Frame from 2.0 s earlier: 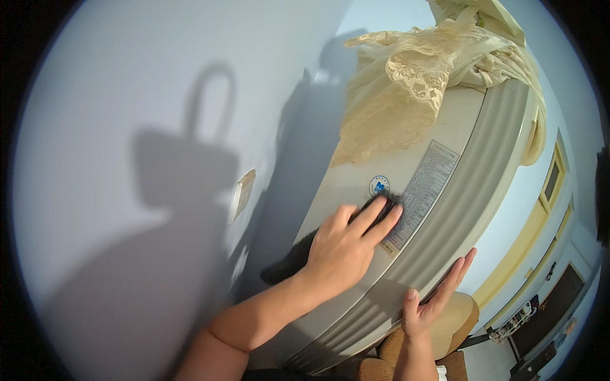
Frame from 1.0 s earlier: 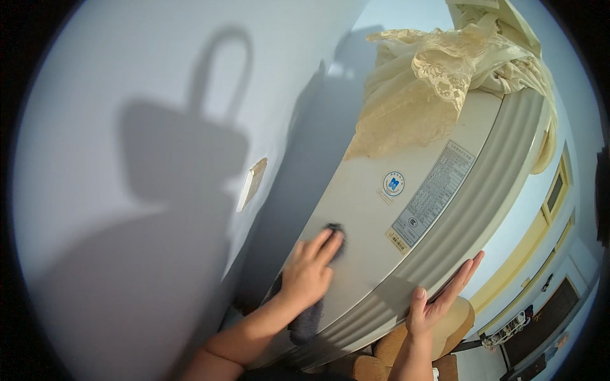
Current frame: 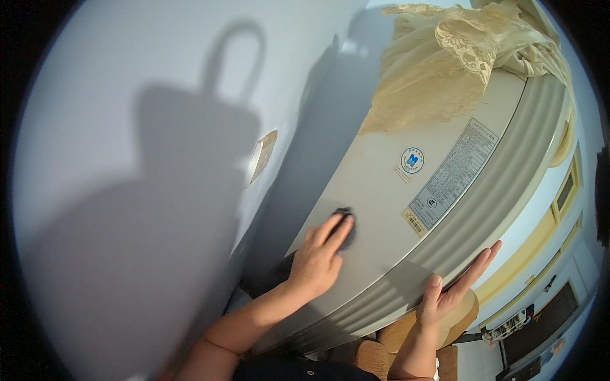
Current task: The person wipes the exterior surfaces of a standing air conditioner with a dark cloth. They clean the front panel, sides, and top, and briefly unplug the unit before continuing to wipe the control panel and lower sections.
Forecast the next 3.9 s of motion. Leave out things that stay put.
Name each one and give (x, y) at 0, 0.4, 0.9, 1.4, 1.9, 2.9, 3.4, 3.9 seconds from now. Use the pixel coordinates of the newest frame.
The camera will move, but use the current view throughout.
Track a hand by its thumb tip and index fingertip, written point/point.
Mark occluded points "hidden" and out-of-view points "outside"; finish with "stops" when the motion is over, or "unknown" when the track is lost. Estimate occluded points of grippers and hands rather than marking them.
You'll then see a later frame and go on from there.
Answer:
dark gray cloth: (324, 246) (301, 246) (318, 248) (311, 247) (311, 267) (329, 309) (302, 321) (269, 290)
left hand: (333, 252)/(348, 218) (307, 236)/(309, 203) (330, 250)/(344, 215) (319, 244)/(327, 211) (322, 262)/(331, 232) (345, 307)/(350, 278) (311, 314)/(306, 292) (292, 261)/(279, 253)

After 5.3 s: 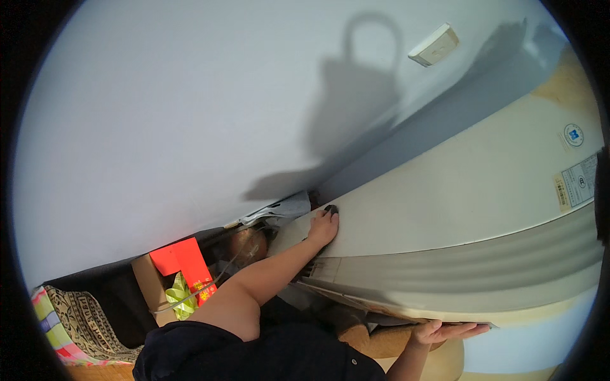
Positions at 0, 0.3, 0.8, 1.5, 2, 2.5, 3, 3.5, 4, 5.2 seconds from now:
dark gray cloth: (324, 221) (379, 185) (347, 197) (335, 201) (389, 195) (307, 251) (312, 255) (377, 245) (371, 262) (456, 312)
left hand: (336, 215)/(332, 211) (424, 185)/(426, 166) (367, 189)/(367, 181) (348, 198)/(347, 196) (435, 215)/(442, 186) (334, 234)/(330, 224) (319, 257)/(318, 247) (401, 288)/(415, 273) (417, 282)/(435, 272) (470, 293)/(500, 298)
right hand: (442, 322)/(478, 324) (441, 325)/(476, 328) (437, 326)/(474, 327) (433, 322)/(470, 324) (433, 322)/(469, 323) (433, 312)/(469, 311) (435, 322)/(468, 324) (430, 323)/(465, 325) (427, 313)/(459, 308) (424, 344)/(443, 339)

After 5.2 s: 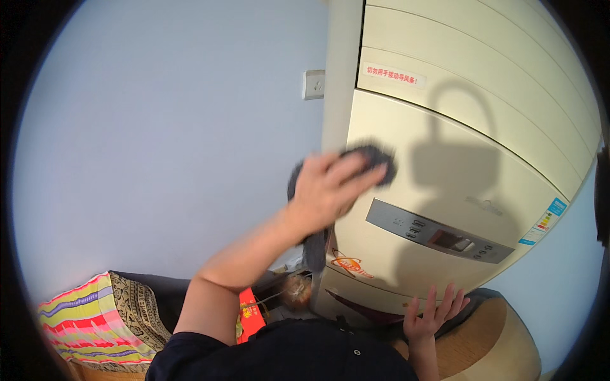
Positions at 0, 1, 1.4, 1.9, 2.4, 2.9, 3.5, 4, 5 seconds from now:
dark gray cloth: (329, 186) (470, 164) (490, 206) (487, 293) (475, 321) (506, 254) (464, 255) (447, 259) (401, 298)
left hand: (357, 183)/(378, 170) (516, 190)/(539, 178) (521, 232)/(538, 226) (480, 308)/(503, 306) (379, 261)/(399, 247) (307, 208)/(298, 191) (303, 258)/(295, 241) (321, 290)/(316, 276) (324, 304)/(318, 289)
right hand: (418, 301)/(433, 285) (422, 318)/(433, 305) (447, 326)/(459, 313) (452, 332)/(480, 315) (482, 330)/(504, 321) (499, 260)/(514, 246) (464, 263)/(465, 256) (452, 265)/(450, 257) (403, 298)/(400, 294)

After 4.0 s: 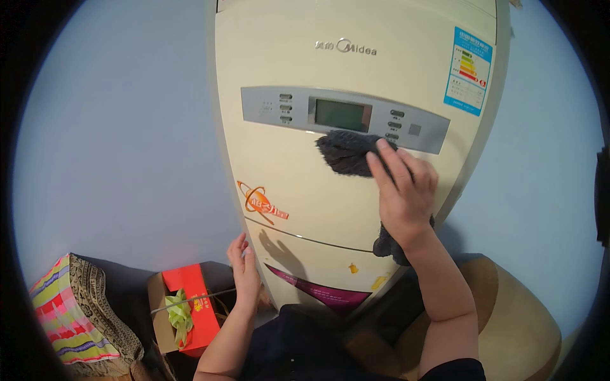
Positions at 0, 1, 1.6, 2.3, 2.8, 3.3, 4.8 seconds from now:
dark gray cloth: (372, 167) (346, 256) (331, 192) (263, 173) (250, 225) (264, 239) (477, 105)
left hand: (248, 249)/(243, 234) (256, 269)/(249, 253) (240, 276)/(232, 259) (245, 283)/(238, 270) (238, 283)/(230, 270) (239, 281)/(231, 268) (264, 272)/(260, 257)
right hand: (383, 177)/(374, 161) (349, 256)/(343, 249) (344, 180)/(334, 164) (270, 145)/(254, 126) (246, 204)/(235, 188) (258, 226)/(245, 212) (501, 79)/(488, 36)

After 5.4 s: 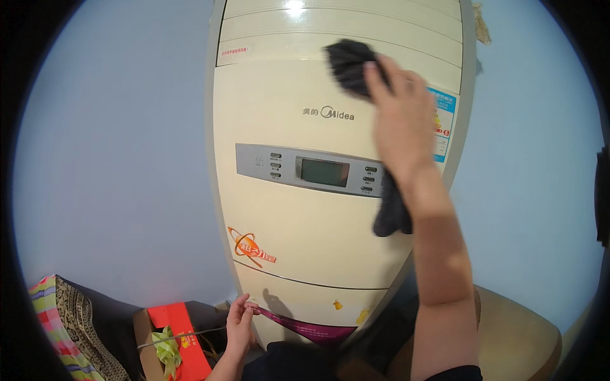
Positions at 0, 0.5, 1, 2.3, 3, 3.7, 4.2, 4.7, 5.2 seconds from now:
dark gray cloth: (376, 114) (443, 140) (343, 296) (273, 303) (247, 294) (262, 261) (392, 304) (270, 301) (261, 319)
left hand: (250, 308)/(249, 295) (254, 305)/(254, 293) (253, 317)/(253, 304) (235, 324)/(236, 314) (219, 324)/(219, 315) (220, 326)/(220, 316) (232, 326)/(232, 316) (256, 322)/(256, 312) (252, 328)/(248, 318)
right hand: (388, 101)/(373, 68) (451, 106)/(449, 80) (345, 298)/(340, 290) (274, 290)/(259, 276) (245, 277)/(234, 264) (278, 242)/(267, 230) (407, 280)/(421, 266) (279, 304)/(271, 294) (271, 306)/(260, 299)

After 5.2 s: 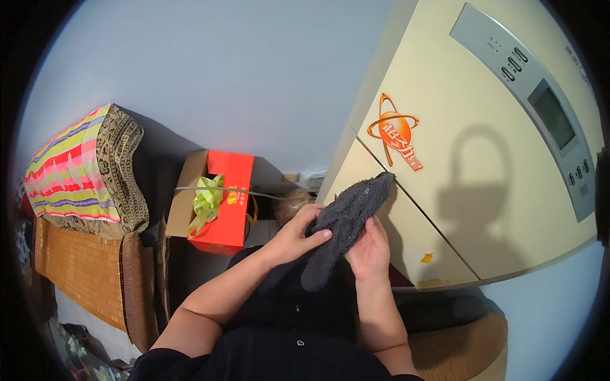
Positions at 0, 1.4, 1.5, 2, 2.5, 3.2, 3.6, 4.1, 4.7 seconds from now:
dark gray cloth: (345, 224) (326, 231) (327, 234) (307, 241) (315, 234) (349, 254) (343, 243) (376, 49) (395, 75)
left hand: (328, 228)/(328, 213) (291, 199)/(298, 187) (295, 201)/(298, 185) (298, 243)/(318, 218) (262, 223)/(268, 212) (287, 251)/(283, 239) (319, 237)/(346, 234) (378, 89)/(388, 54) (388, 109)/(418, 73)
right hand: (369, 217)/(359, 199) (368, 233)/(365, 209) (370, 235)/(362, 206) (381, 210)/(344, 200) (369, 240)/(372, 219) (429, 251)/(437, 239) (333, 261)/(345, 254) (524, 252)/(557, 268) (517, 243)/(549, 260)

